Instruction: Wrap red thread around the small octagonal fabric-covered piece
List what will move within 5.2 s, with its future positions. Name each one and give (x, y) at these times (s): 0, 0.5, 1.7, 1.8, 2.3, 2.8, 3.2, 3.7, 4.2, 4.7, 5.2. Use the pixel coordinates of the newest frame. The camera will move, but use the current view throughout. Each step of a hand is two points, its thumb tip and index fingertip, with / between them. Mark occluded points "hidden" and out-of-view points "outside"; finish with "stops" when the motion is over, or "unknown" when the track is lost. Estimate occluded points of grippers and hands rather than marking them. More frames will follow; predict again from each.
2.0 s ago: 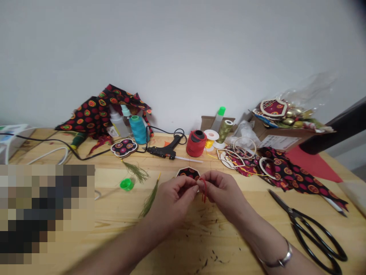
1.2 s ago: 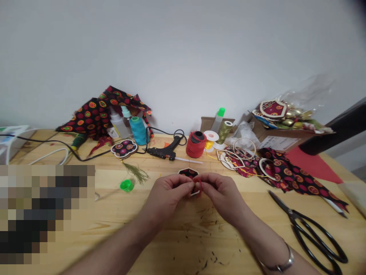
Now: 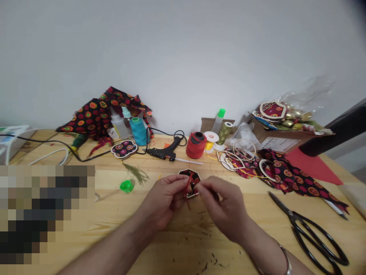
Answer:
red thread with small metal bell: (189, 186) (194, 191) (203, 181) (203, 182) (200, 188) (203, 186) (204, 188) (206, 187) (207, 186) (204, 190) (203, 191)
left hand: (192, 180)/(193, 181) (198, 186)/(198, 191) (197, 185)/(199, 191) (198, 185)/(199, 191) (199, 187)/(201, 192) (195, 185)/(200, 187) (201, 192)/(201, 198) (199, 194)/(204, 196) (194, 189)/(200, 189) (198, 193)/(203, 177) (198, 193)/(204, 187)
right hand: (201, 190)/(197, 194) (199, 185)/(196, 184) (195, 184)/(194, 187) (195, 185)/(195, 186) (197, 184)/(199, 187) (202, 182)/(202, 185) (203, 181)/(203, 185) (200, 179)/(203, 185) (202, 178)/(205, 184) (197, 184)/(201, 187) (199, 186)/(200, 189)

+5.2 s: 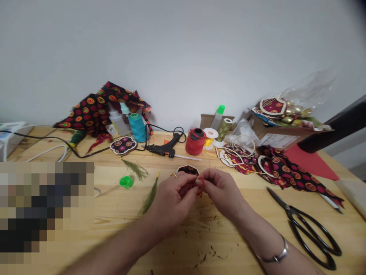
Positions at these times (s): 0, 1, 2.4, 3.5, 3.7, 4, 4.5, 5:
red thread with small metal bell: (202, 186) (200, 187) (188, 178) (195, 182) (194, 182) (194, 180) (195, 174) (198, 176)
left hand: (197, 188)/(202, 182) (198, 186)/(199, 189) (189, 176)/(189, 176) (196, 181)/(197, 183) (195, 181)/(196, 182) (196, 182)/(198, 184) stops
right hand: (198, 181)/(199, 185) (197, 183)/(198, 185) (192, 193)/(194, 207) (198, 178)/(198, 188) (192, 187)/(193, 186) (195, 183)/(196, 190) (207, 167)/(201, 167) (198, 175)/(194, 178)

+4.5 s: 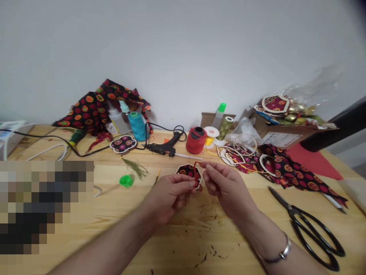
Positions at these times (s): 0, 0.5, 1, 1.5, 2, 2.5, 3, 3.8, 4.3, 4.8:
red thread with small metal bell: (196, 173) (198, 175) (200, 180) (205, 181) (206, 180) (204, 181) (202, 181) (202, 178) (205, 177) (206, 177)
right hand: (208, 166)/(202, 166) (198, 174)/(195, 177) (197, 178)/(197, 181) (199, 177)/(202, 183) (200, 176)/(202, 182) (200, 175)/(201, 181) (198, 180)/(198, 181) (204, 176)/(202, 180) (202, 176)/(202, 178) (201, 174)/(203, 179)

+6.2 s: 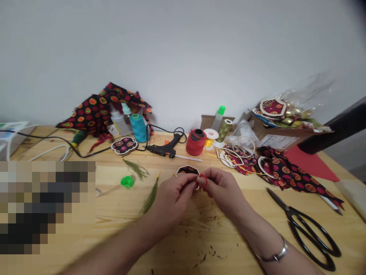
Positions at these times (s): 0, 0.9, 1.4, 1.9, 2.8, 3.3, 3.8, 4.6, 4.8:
red thread with small metal bell: (202, 181) (202, 183) (203, 183) (205, 184) (202, 183) (198, 183) (189, 180) (192, 186) (198, 186)
left hand: (195, 184)/(202, 179) (199, 184)/(203, 180) (199, 183)/(200, 185) (199, 183)/(200, 186) (199, 183)/(198, 188) (194, 178)/(196, 182) (190, 174)/(191, 176) (196, 182)/(195, 186) (199, 186)/(199, 190)
right hand: (197, 179)/(200, 183) (197, 181)/(199, 183) (197, 180)/(200, 181) (197, 180)/(200, 181) (197, 179)/(198, 182) (196, 183)/(196, 187) (190, 193)/(190, 204) (197, 182)/(193, 173) (199, 180)/(198, 183)

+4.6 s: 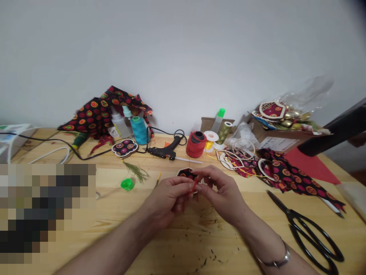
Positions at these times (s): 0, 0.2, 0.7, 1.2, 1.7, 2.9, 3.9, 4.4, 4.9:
red thread with small metal bell: (192, 189) (198, 189) (201, 185) (203, 187) (202, 183) (200, 188) (203, 185) (201, 188) (201, 189)
left hand: (196, 185)/(195, 188) (199, 188)/(199, 193) (199, 186)/(199, 191) (199, 186)/(199, 190) (199, 186)/(200, 190) (198, 186)/(197, 190) (197, 193)/(205, 193) (186, 179)/(191, 174) (193, 191)/(201, 175)
right hand: (197, 185)/(193, 175) (199, 183)/(198, 185) (200, 179)/(196, 183) (197, 183)/(200, 185) (199, 181)/(203, 185) (201, 183)/(202, 183) (201, 182)/(203, 184) (201, 184)/(202, 184) (202, 187)/(199, 187)

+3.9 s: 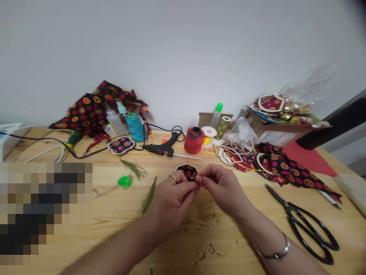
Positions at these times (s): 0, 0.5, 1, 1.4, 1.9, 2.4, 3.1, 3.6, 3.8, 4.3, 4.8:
red thread with small metal bell: (201, 181) (199, 183) (198, 185) stops
left hand: (195, 189)/(203, 188) (183, 175)/(188, 170) (191, 187)/(198, 171) (188, 189)/(197, 171) (184, 191)/(199, 178) (176, 176)/(180, 161) (192, 192)/(198, 170) (195, 187)/(202, 176) (197, 185)/(201, 176) (196, 184)/(199, 183) (195, 185)/(199, 185)
right hand: (198, 178)/(201, 179) (199, 179)/(200, 180) (200, 183)/(197, 183) (200, 184)/(196, 185) (198, 185)/(195, 186) (199, 183)/(197, 185) stops

